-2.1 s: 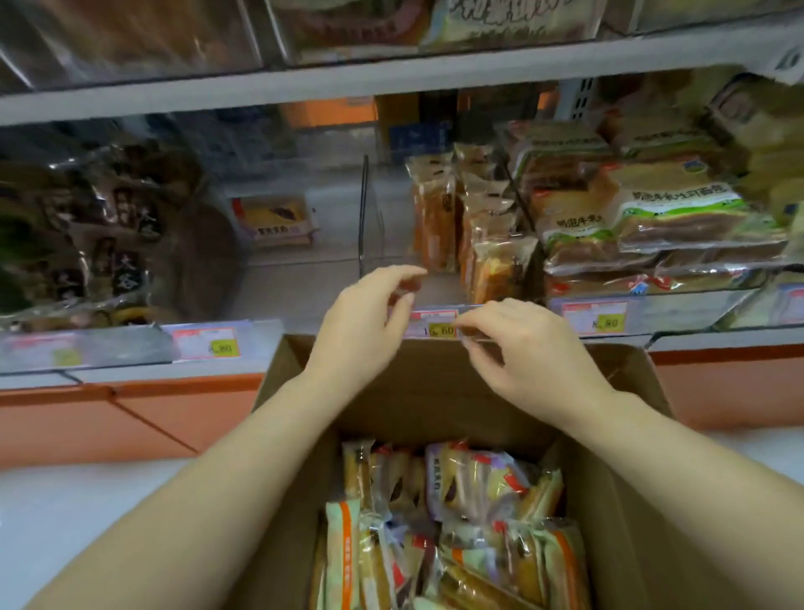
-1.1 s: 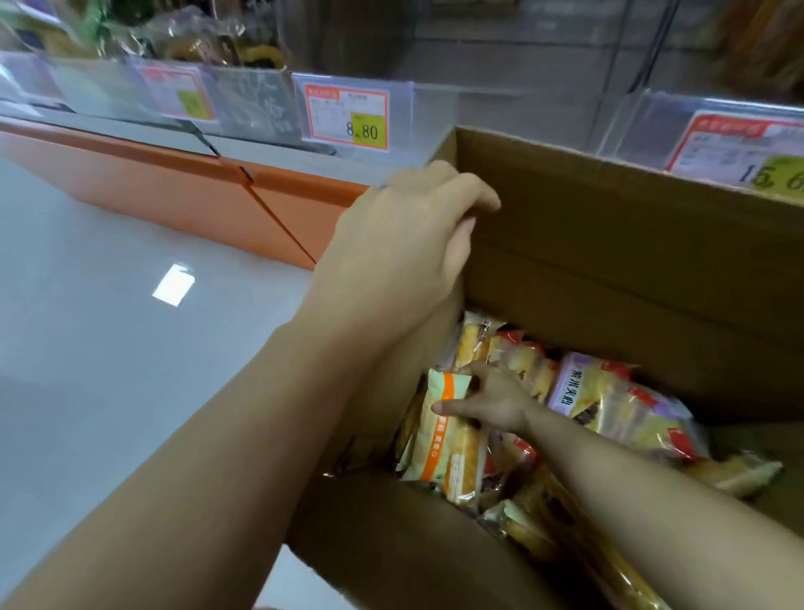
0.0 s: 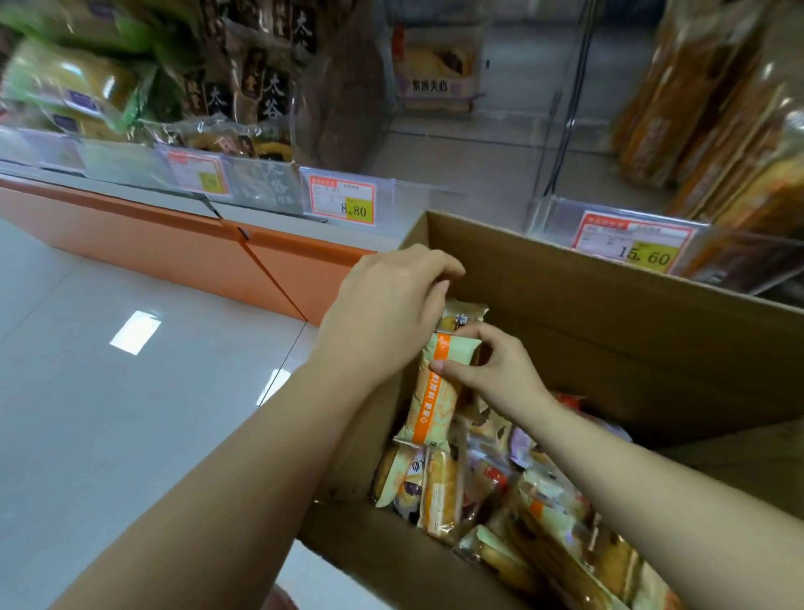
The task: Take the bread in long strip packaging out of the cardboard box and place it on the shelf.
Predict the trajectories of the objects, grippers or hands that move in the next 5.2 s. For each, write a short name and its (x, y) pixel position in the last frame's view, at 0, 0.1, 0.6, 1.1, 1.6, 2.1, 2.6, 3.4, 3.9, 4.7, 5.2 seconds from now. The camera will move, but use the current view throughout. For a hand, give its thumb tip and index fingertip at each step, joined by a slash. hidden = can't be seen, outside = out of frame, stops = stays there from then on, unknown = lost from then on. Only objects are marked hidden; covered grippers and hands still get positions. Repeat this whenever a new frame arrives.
long bread pack with green and orange wrapper: (435, 390) (453, 384) (653, 311) (592, 131) (533, 103) (609, 92) (737, 73) (707, 139) stops
long bread pack with clear front: (460, 322) (481, 305) (657, 186) (721, 74) (649, 132) (663, 124) (665, 106) stops
long waffle bread pack: (440, 491) (440, 491) (440, 491) (440, 491) (440, 491) (440, 491) (440, 491) (440, 491) (440, 491) (419, 452) (438, 470)
left hand: (446, 276)/(461, 263) (457, 285)/(469, 276) (621, 321)/(631, 260) (615, 148)/(602, 65) outside (628, 79)/(617, 19) (767, 69)/(718, 17) (718, 137)/(723, 38) (424, 273)/(445, 246) (418, 264)/(433, 248) (416, 257)/(431, 248)
right hand: (433, 364)/(446, 345) (446, 356)/(463, 332) (666, 275)/(683, 203) outside (700, 49)/outside outside outside (773, 286)/(752, 245) (508, 420)/(498, 405) (420, 420)/(440, 429) (426, 423)/(441, 435)

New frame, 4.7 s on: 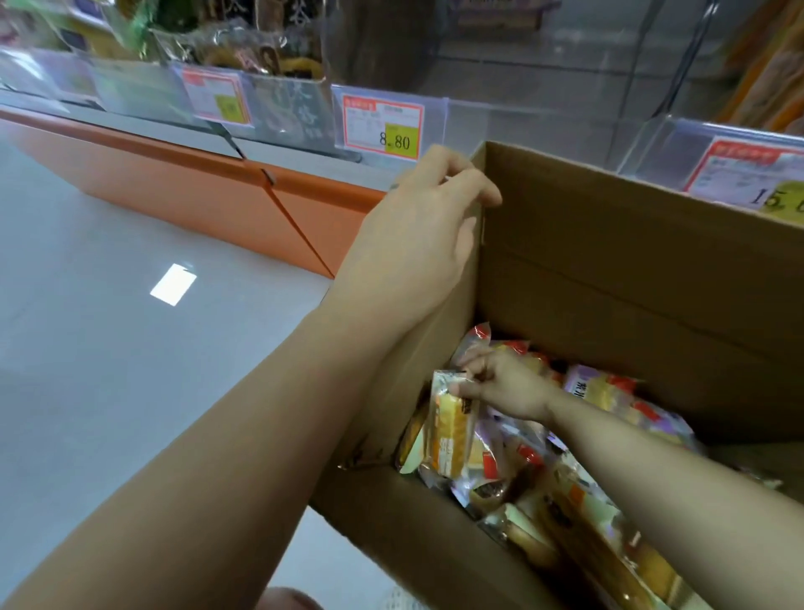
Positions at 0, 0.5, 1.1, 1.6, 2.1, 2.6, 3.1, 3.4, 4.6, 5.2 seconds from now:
long waffle bread pack: (450, 425) (468, 445) (639, 382) hidden outside outside outside stops
long waffle bread pack: (413, 440) (419, 439) (617, 419) hidden hidden outside outside outside outside outside
left hand: (469, 209)/(489, 191) (468, 201)/(487, 191) (558, 249)/(590, 180) outside outside outside outside outside outside (711, 286)/(739, 267)
right hand: (451, 391)/(472, 403) (457, 394)/(472, 408) (649, 314)/(616, 304) unknown

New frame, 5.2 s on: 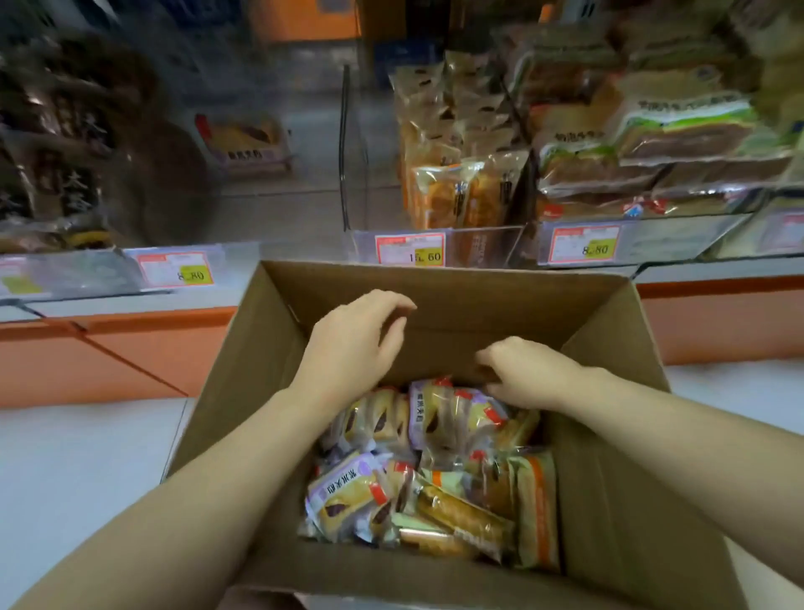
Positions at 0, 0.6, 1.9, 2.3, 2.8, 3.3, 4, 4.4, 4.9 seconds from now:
long waffle bread pack with orange stripe: (534, 509) (526, 526) (380, 283) (507, 152) (570, 93) (501, 194) (499, 205) (489, 215) (499, 217)
left hand: (402, 315)/(413, 301) (383, 359)/(388, 340) (363, 251)/(371, 219) (426, 193)/(426, 166) (436, 207)/(442, 179) (433, 209)/(441, 159) (434, 187)/(441, 166) (432, 194)/(430, 140) (427, 354)/(442, 341)
right hand: (490, 383)/(481, 375) (520, 466)/(514, 450) (463, 326)/(479, 314) (546, 171)/(531, 164) (557, 116)/(554, 77) (484, 178)/(474, 145) (486, 203)/(484, 143) (490, 204)/(484, 148) (503, 354)/(491, 335)

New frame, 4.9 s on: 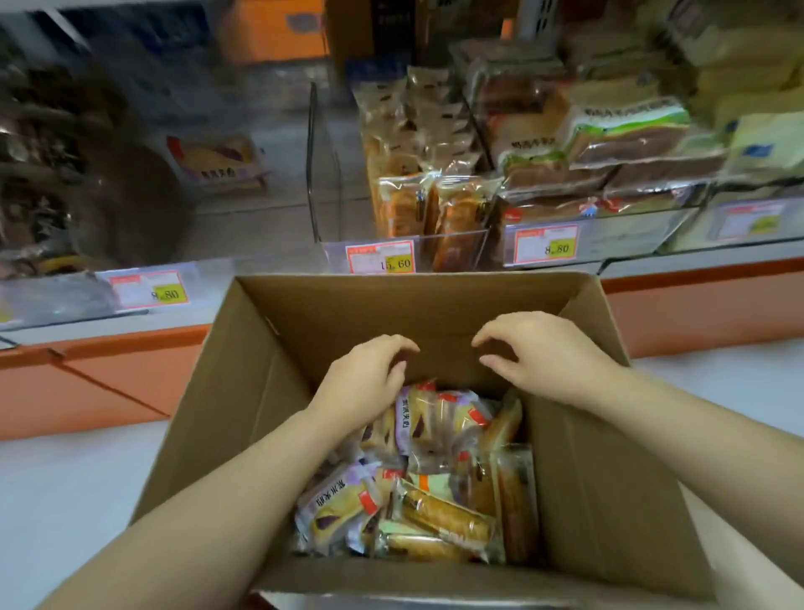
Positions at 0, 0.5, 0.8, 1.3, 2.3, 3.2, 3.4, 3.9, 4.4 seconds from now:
long waffle bread pack: (445, 516) (454, 518) (446, 516) (469, 430) (530, 349) (400, 276) (353, 268) (344, 277) (340, 157)
long waffle bread pack: (477, 484) (477, 484) (477, 484) (477, 484) (489, 500) (322, 333) (331, 332) (310, 309) (266, 128)
left hand: (405, 357)/(419, 343) (440, 501)/(459, 473) (411, 512)/(429, 487) (434, 449)/(441, 428) (484, 449)/(481, 451) (276, 245)/(275, 255) (276, 222)/(282, 242) (299, 214)/(301, 238) (288, 93)/(290, 104)
right hand: (476, 352)/(464, 335) (519, 406)/(502, 387) (521, 404)/(504, 389) (501, 420)/(487, 372) (542, 343)/(542, 318) (463, 296)/(479, 279) (426, 305)/(439, 287) (340, 305)/(341, 270) (334, 216)/(341, 135)

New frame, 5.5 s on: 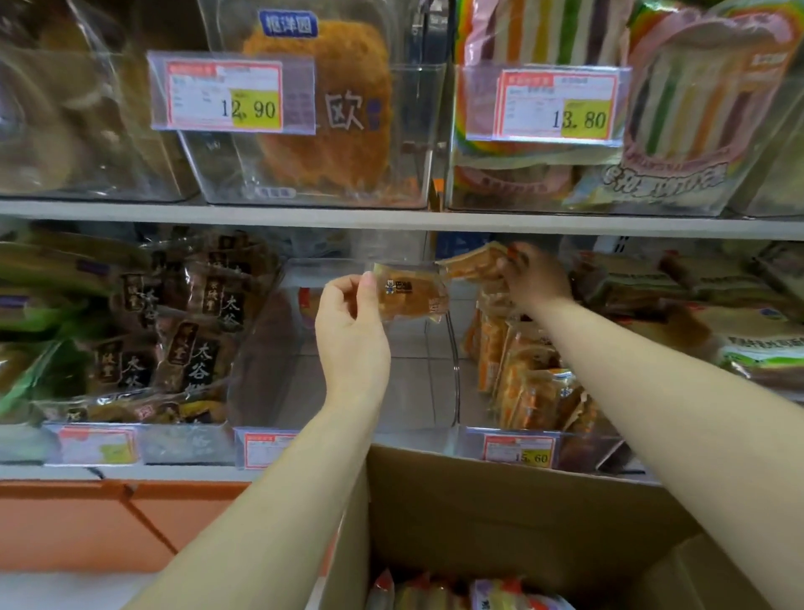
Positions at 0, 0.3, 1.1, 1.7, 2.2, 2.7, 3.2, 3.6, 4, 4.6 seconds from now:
long waffle bread pack: (475, 262) (480, 276) (474, 296) (468, 314) hidden hidden hidden hidden hidden hidden
long waffle bread pack: (408, 293) (425, 288) (488, 269) (503, 262) (483, 293) (477, 311) (479, 327) stops
left hand: (367, 270)/(376, 275) (394, 274)/(400, 282) (478, 255)/(479, 255) (462, 339)/(464, 310) stops
right hand: (502, 254)/(506, 248) (495, 261)/(491, 265) (468, 299)/(464, 261) (493, 260)/(499, 251) (473, 290)/(479, 280) (463, 289)/(463, 281) (464, 269)/(458, 254) (461, 311)/(451, 316) (464, 327)/(457, 330) (484, 317)/(481, 301)

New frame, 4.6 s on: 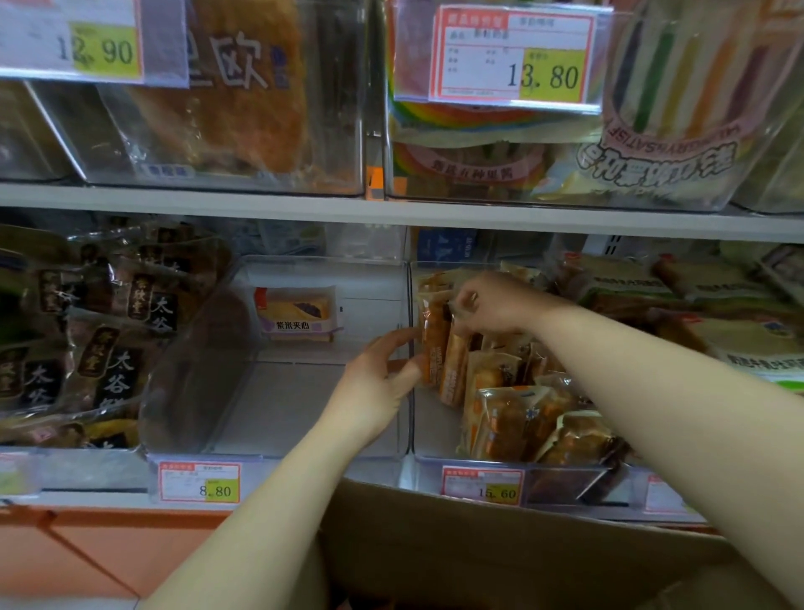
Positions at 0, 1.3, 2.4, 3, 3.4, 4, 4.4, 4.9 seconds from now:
long waffle bread pack: (433, 337) (445, 328) (447, 326) (441, 317) (445, 312) (437, 327) (437, 327) hidden
left hand: (426, 352)/(423, 320) (433, 335)/(435, 297) (454, 322)/(474, 339) (521, 342)/(460, 336) (513, 323)/(481, 327) (535, 554)/(568, 547) outside outside
right hand: (453, 325)/(452, 307) (491, 324)/(477, 323) (537, 437)/(514, 325) (543, 436)/(512, 332) (542, 433)/(516, 326) outside outside outside

